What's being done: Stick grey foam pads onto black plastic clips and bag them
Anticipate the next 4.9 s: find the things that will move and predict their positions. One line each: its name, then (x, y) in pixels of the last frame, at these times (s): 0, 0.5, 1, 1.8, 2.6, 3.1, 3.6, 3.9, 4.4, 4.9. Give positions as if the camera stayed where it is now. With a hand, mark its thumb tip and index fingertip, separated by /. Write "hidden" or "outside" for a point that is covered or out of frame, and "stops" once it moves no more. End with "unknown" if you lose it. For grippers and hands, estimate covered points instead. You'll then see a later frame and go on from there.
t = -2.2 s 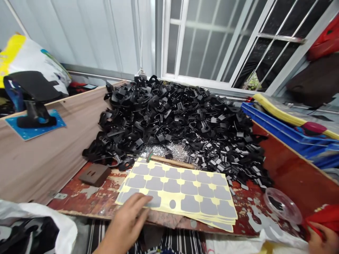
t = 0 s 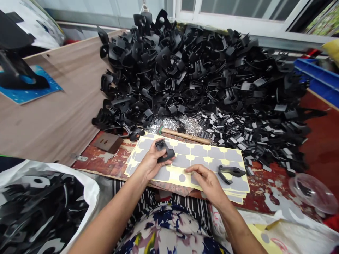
black plastic clip: (165, 150) (164, 151) (175, 162) (174, 162) (172, 163) hidden hidden hidden hidden hidden
black plastic clip: (231, 172) (231, 172) (231, 172) (231, 172) (231, 172) (226, 165) (226, 168) (182, 172) (166, 148) (167, 150)
grey foam pad: (181, 162) (184, 201) (178, 173) (176, 171) (174, 174) hidden hidden hidden hidden hidden
grey foam pad: (182, 149) (182, 149) (182, 149) (182, 149) (182, 149) (182, 149) (182, 149) (182, 149) (182, 149) (185, 159)
left hand: (169, 150)/(163, 140) (168, 149)/(162, 140) (169, 155)/(176, 150) (168, 155)/(175, 151) (179, 167)/(172, 155) unknown
right hand: (193, 171)/(189, 172) (202, 182)/(198, 181) (190, 167)/(193, 166) (187, 166)/(189, 167) (183, 170)/(185, 165) (226, 169)/(221, 162) (227, 162)/(217, 156) (193, 161)/(187, 153) (194, 157)/(189, 155) (194, 159)/(198, 154)

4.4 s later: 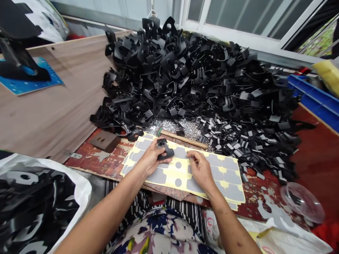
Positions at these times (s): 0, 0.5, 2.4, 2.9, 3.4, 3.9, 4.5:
black plastic clip: hidden hidden (180, 131) (163, 152) (163, 152) (165, 161) (167, 161)
grey foam pad: (180, 152) (184, 162) hidden hidden hidden hidden hidden
grey foam pad: (158, 176) (158, 176) (158, 176) (158, 176) (166, 178) (166, 169) (166, 173)
right hand: (192, 160)/(187, 158) (192, 162)/(196, 158) (181, 127)/(178, 126) (173, 180)/(165, 176) (177, 181)/(176, 177) (176, 166)/(179, 162) (175, 168)/(177, 154)

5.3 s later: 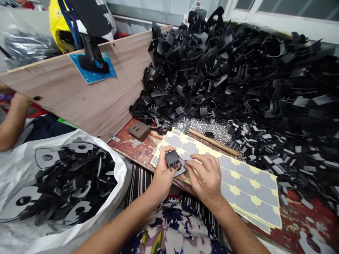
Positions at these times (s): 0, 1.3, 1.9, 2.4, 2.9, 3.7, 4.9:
black plastic clip: (174, 161) (178, 161) (183, 161) (180, 161) (183, 165) (189, 166) (200, 168)
grey foam pad: (180, 169) (186, 168) (192, 169) (188, 171) (191, 176) (194, 175) (202, 179)
left hand: (184, 163)/(173, 152) (187, 161)/(177, 151) (196, 162)/(184, 152) (191, 160)/(182, 153) (196, 169)/(188, 159) (195, 180)/(193, 156) (210, 175)/(199, 160)
right hand: (191, 165)/(187, 164) (195, 162)/(194, 165) (204, 170)/(199, 165) (207, 166)/(201, 167) (196, 168)/(199, 174) (204, 167)/(202, 168) (212, 173)/(208, 175)

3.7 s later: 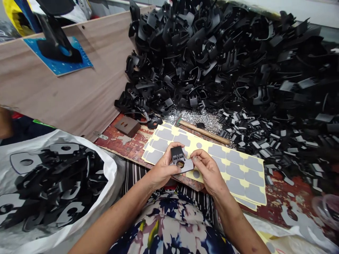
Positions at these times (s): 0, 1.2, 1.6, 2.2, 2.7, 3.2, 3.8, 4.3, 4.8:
black plastic clip: (179, 157) (189, 158) (183, 151) (174, 151) (172, 153) (186, 163) (187, 166) (186, 167) (183, 176)
grey foam pad: (184, 165) (208, 173) (196, 165) (185, 166) (170, 165) (185, 183) (183, 183) (180, 189) (186, 192)
left hand: (185, 171)/(183, 147) (198, 164)/(188, 150) (190, 148)/(179, 139) (173, 144)/(168, 136) (165, 141)/(169, 138) (180, 146)/(190, 152) (188, 156)/(189, 155) (186, 155)/(188, 160) (186, 159)/(189, 163)
right hand: (193, 157)/(192, 158) (201, 162)/(198, 164) (217, 182)/(212, 187) (198, 163)/(196, 167) (197, 155)/(193, 140) (187, 168)/(181, 166) (188, 169)/(181, 168) (187, 174)/(183, 179) (197, 184)/(193, 191)

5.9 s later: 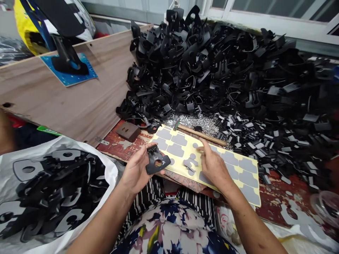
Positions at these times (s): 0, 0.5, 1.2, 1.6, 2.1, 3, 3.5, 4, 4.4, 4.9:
black plastic clip: (157, 160) (172, 148) (181, 141) (185, 154) (185, 155) (180, 159) (175, 162) hidden hidden hidden
black plastic clip: hidden hidden hidden hidden hidden hidden hidden hidden (170, 125) (170, 143)
grey foam pad: (175, 150) (175, 150) (189, 165) (187, 162) (185, 163) (181, 170) (176, 172) hidden hidden hidden
grey foam pad: (179, 140) (179, 140) (179, 140) (179, 140) (179, 140) (179, 140) (179, 140) (179, 140) (179, 145) (179, 151)
left hand: (148, 146)/(156, 145) (177, 148)/(172, 136) (186, 141)/(182, 132) (181, 144)/(186, 143) (181, 146)/(186, 145) (188, 167)/(181, 149) (185, 168)/(178, 148) (26, 182)/(11, 158) (164, 142)/(157, 133) (174, 141)/(164, 130)
right hand: (202, 156)/(198, 139) (215, 160)/(206, 152) (198, 170)/(197, 166) (197, 159)/(199, 155) (196, 160)/(197, 158) (191, 165)/(188, 157) (184, 161)/(185, 153) (165, 119)/(162, 119) (177, 126)/(174, 126) (186, 152)/(178, 150)

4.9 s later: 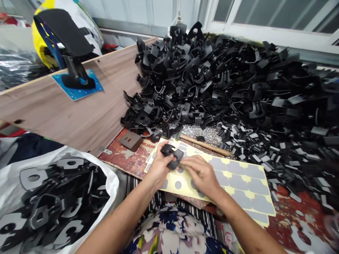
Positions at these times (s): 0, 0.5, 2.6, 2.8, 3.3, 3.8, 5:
black plastic clip: (172, 155) (168, 149) hidden hidden hidden hidden hidden
black plastic clip: hidden hidden (175, 133) (171, 138) (173, 155) (168, 160) (173, 163)
grey foam pad: (157, 181) (157, 181) (157, 181) (157, 181) (157, 181) (178, 175) (176, 177)
left hand: (176, 154)/(166, 142) (173, 149)/(165, 139) (84, 193)/(75, 167) (150, 164)/(154, 152) (178, 159)/(177, 146) (170, 153)/(173, 148) (179, 168)/(173, 157)
right hand: (188, 165)/(180, 163) (195, 172)/(191, 175) (177, 131)/(175, 134) (179, 147)/(171, 145) (172, 191)/(163, 192) (189, 170)/(191, 167) (181, 174)/(179, 164)

